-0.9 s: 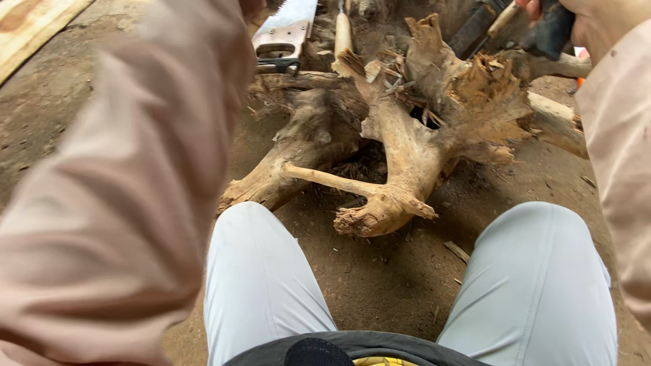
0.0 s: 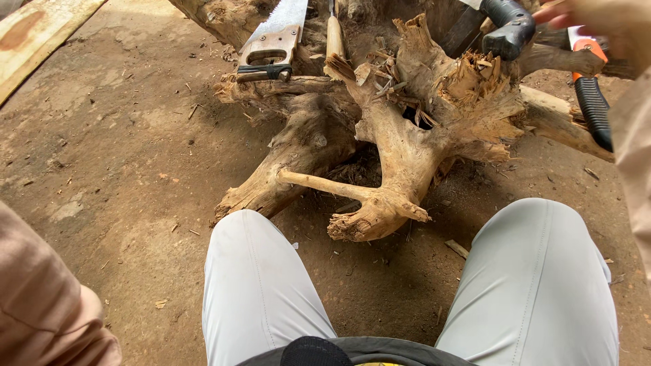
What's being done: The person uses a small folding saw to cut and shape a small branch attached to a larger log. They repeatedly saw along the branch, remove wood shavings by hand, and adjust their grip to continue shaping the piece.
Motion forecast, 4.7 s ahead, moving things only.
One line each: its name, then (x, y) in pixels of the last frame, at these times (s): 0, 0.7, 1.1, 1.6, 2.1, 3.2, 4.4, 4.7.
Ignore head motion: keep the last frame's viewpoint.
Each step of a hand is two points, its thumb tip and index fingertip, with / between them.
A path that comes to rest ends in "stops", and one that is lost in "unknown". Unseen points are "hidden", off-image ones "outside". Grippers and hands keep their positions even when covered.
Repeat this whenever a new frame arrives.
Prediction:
orange and black folding saw: (587, 59) (591, 74) (606, 79) (615, 104) (443, 160) (412, 131) (455, 146) (406, 108)
left hand: (303, 55)/(282, 29) (355, 91)/(359, 55) (370, 124)/(359, 114) (331, 74)/(324, 70) (334, 71)/(325, 67) (337, 63)/(329, 60) stops
right hand: (531, 3)/(527, 19) (579, 131)/(619, 125) (613, 119)/(638, 121) (635, 191)/(600, 207) (497, 208)/(479, 222) (452, 174)/(455, 199) (508, 188)/(507, 215) (454, 147)/(455, 174)

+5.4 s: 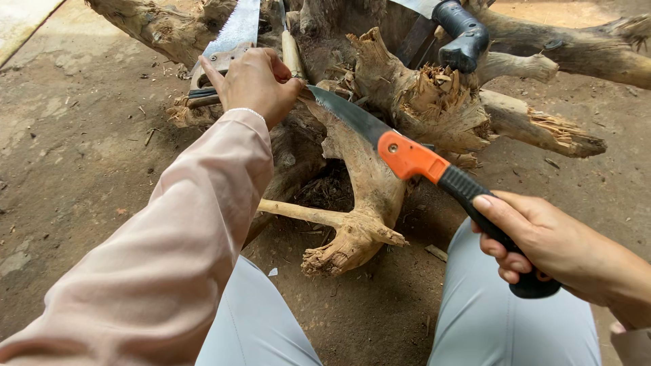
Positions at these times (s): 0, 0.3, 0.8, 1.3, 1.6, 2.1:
orange and black folding saw: (417, 160) (349, 112) (349, 111) (363, 129) (397, 168) (400, 170)
right hand: (465, 192)/(470, 223) (392, 147)/(397, 174) (387, 150)/(399, 176) (401, 174)/(411, 198) (428, 208)/(438, 237) (434, 210)/(441, 242)

